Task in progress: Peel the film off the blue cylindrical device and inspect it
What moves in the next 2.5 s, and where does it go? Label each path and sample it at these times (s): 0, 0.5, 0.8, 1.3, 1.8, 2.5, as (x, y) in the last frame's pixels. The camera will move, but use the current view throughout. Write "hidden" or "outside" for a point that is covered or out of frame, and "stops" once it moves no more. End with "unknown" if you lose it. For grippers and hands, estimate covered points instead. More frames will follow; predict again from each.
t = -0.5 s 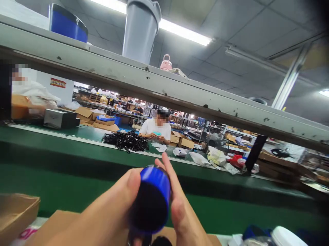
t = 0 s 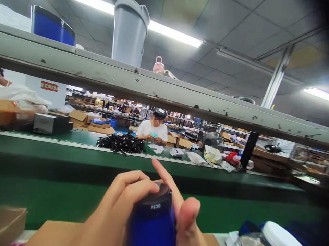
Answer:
blue cylindrical device with black end: (147, 210) (155, 219) (151, 217) (159, 219) (148, 196) (149, 205)

